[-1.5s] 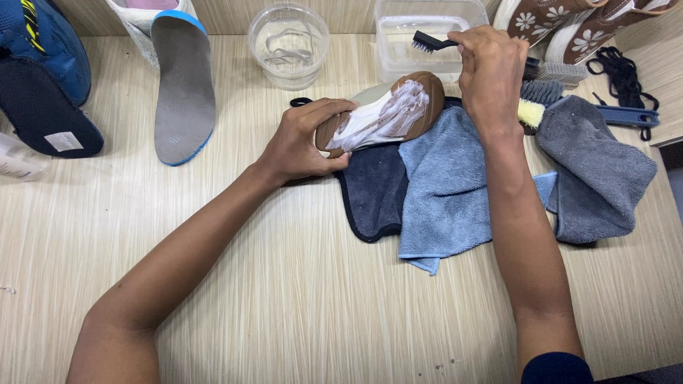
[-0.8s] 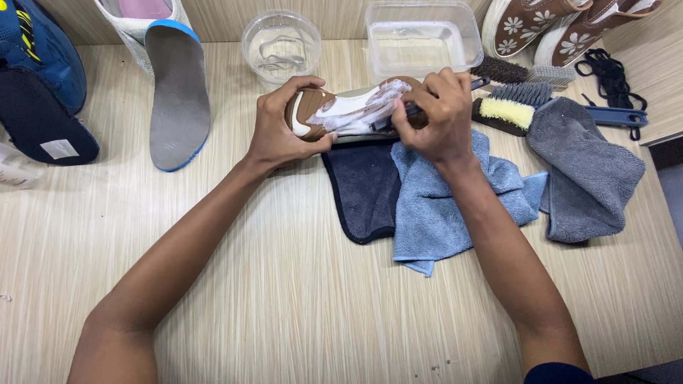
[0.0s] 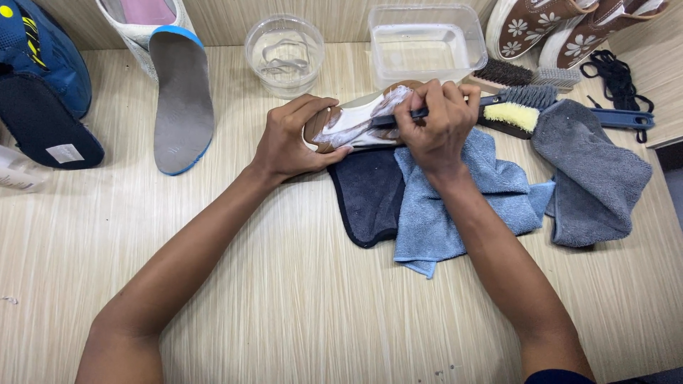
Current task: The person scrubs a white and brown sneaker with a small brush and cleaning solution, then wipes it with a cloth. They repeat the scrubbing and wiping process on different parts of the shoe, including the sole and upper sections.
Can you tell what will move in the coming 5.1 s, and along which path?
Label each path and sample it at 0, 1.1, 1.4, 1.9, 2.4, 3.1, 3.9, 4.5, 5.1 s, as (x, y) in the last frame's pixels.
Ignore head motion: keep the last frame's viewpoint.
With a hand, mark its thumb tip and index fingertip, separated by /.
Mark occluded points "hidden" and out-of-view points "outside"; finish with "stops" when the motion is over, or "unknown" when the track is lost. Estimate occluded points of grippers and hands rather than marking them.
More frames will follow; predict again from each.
small black brush: (432, 111) (429, 116) (441, 109) (431, 113) (441, 105) (407, 129) (435, 111) (457, 104) (454, 109)
left hand: (345, 146)/(338, 103) (347, 148)/(336, 107) (347, 148)/(336, 107) (348, 148)/(337, 107) (349, 149)/(335, 108) (348, 157)/(337, 115) stops
right hand: (410, 94)/(414, 113) (401, 108)/(407, 127) (416, 95)/(420, 110) (405, 100)/(412, 118) (431, 90)/(428, 103) (380, 119)/(384, 135) (419, 95)/(421, 112) (444, 84)/(444, 98) (441, 93)/(442, 110)

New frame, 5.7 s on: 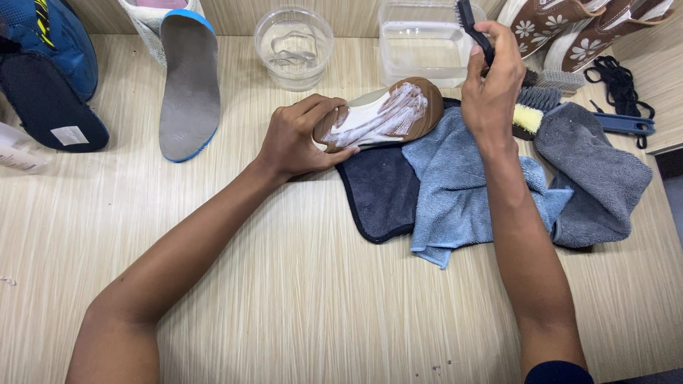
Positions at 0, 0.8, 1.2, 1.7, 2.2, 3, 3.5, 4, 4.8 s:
small black brush: (486, 48) (475, 55) (475, 56) (478, 45) (440, 104) (442, 91) (487, 109) (488, 105) (490, 99)
light blue microfiber cloth: (473, 187) (473, 187) (473, 187) (473, 187) (473, 187) (473, 187) (473, 187) (466, 144) (408, 156)
left hand: (356, 148)/(345, 106) (358, 146)/(346, 104) (358, 146)/(346, 104) (356, 146)/(345, 105) (355, 148)/(342, 104) (355, 148)/(343, 102) (348, 142)/(339, 98) (346, 141)/(341, 99) (338, 137)/(338, 73)
right hand: (478, 41)/(476, 26) (463, 40)/(453, 44) (470, 54)/(452, 47) (466, 46)/(457, 41) (412, 83)/(418, 99) (420, 63)/(429, 78) (465, 121)/(479, 110) (485, 83)/(491, 72) (351, 149)/(339, 128)

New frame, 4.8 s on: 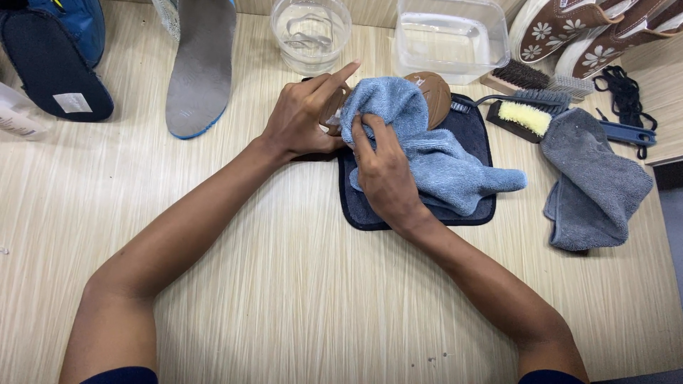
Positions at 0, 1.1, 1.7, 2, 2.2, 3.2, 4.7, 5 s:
light blue microfiber cloth: (425, 149) (445, 141) (434, 150) (472, 140) (469, 139) (442, 170) (442, 157) (421, 153)
left hand: (349, 127)/(356, 62) (359, 150)/(353, 57) (349, 144)/(352, 49) (339, 144)/(363, 78) (345, 144)/(366, 91) (353, 145)/(371, 98) (358, 128)/(354, 82) (344, 116)/(356, 82)
right hand: (363, 140)/(352, 117) (417, 117)/(411, 77) (387, 139)/(358, 119) (458, 109)/(450, 77) (436, 102)/(445, 79) (345, 145)/(344, 131) (373, 120)/(375, 108) (342, 135)/(341, 105)

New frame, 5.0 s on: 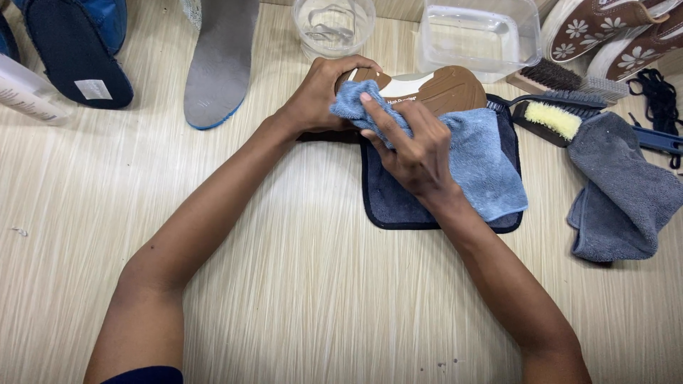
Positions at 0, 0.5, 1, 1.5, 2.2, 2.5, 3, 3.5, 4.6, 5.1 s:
white and brown sneaker: (410, 94) (411, 95) (407, 96) (409, 96) (405, 100) (404, 98) (398, 82) (405, 103) (447, 148) (402, 114)
light blue microfiber cloth: (448, 151) (463, 162) (487, 150) (495, 151) (495, 140) (501, 147) (502, 153) (505, 155) (533, 153) (533, 153)
dark navy towel: (441, 163) (441, 163) (450, 165) (453, 167) (458, 170) stops
left hand: (367, 110)/(381, 74) (367, 134)/(383, 59) (366, 142)/(381, 79) (379, 117)/(375, 87) (376, 132)/(365, 97) (372, 132)/(370, 98) (381, 110)/(365, 56) (381, 137)/(377, 78) (424, 192)/(447, 111) (414, 115)/(387, 100)
right hand: (364, 130)/(365, 99) (376, 138)/(378, 135) (435, 126)/(442, 115) (420, 129)/(420, 112) (437, 116)/(440, 97) (480, 104)/(492, 85) (501, 98)/(491, 110) (464, 132)/(452, 86) (406, 150)/(429, 118) (384, 150)/(424, 130)

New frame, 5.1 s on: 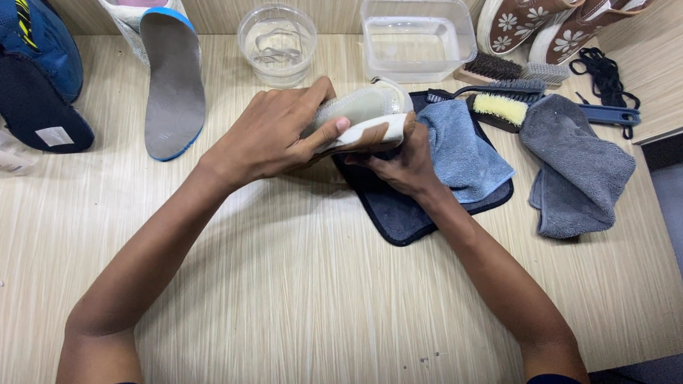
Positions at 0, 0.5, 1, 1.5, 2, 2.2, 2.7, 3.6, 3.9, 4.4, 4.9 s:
white and brown sneaker: (347, 123) (290, 128) (281, 123) (280, 130) (275, 132) (274, 142) (278, 136) (311, 140) (311, 138) (310, 139) (312, 131)
small black brush: (480, 89) (480, 89) (482, 96) (474, 50) (425, 72) (404, 107) (412, 119) (413, 132) (416, 136) (419, 146) (419, 133)
left hand: (348, 123)/(326, 112) (341, 135)/(337, 85) (340, 126)/(325, 94) (329, 133)/(344, 94) (326, 116)/(319, 115) (344, 141)/(330, 142) (353, 173)/(341, 127) (361, 189)/(378, 143) (353, 178)/(376, 136) (355, 187)/(373, 146) (363, 163)/(378, 132)
right hand: (341, 159)/(376, 134) (444, 57)/(432, 69) (450, 94)/(455, 83) (448, 42)/(437, 37) (386, 69)/(401, 71) (368, 113)/(382, 116) (395, 112)/(407, 119) (400, 146)/(413, 159) (403, 148)/(414, 163) (401, 166)/(412, 178) (406, 138)/(417, 156)

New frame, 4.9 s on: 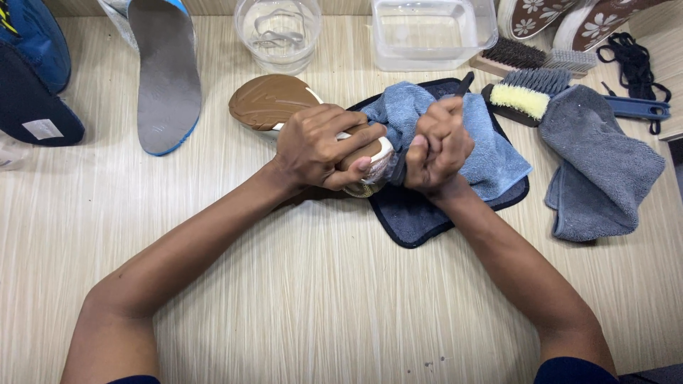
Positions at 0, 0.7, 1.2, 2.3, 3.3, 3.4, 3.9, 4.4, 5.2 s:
white and brown sneaker: (315, 128) (292, 111) (292, 119) (284, 122) (288, 120) (288, 119) (289, 109) stops
small black brush: (431, 130) (445, 141) (434, 100) (411, 95) (493, 35) (493, 37) (484, 29) (484, 29) (479, 34)
light blue microfiber cloth: (450, 141) (441, 158) (404, 197) stops
left hand: (369, 164)/(387, 128) (338, 87)/(354, 81) (367, 108)/(359, 97) (346, 92)/(324, 128) (380, 169)/(365, 103) (368, 168)/(366, 105) (311, 105)/(349, 77) (317, 91)/(334, 79) (317, 93)/(336, 79)
right hand: (417, 136)/(428, 156) (397, 95)/(441, 122) (409, 76)/(422, 114) (393, 114)/(391, 109) (492, 41)/(468, 10) (484, 31)/(466, 8) (470, 26)/(464, 14) (457, 10)/(460, 9) (476, 34)/(460, 8)

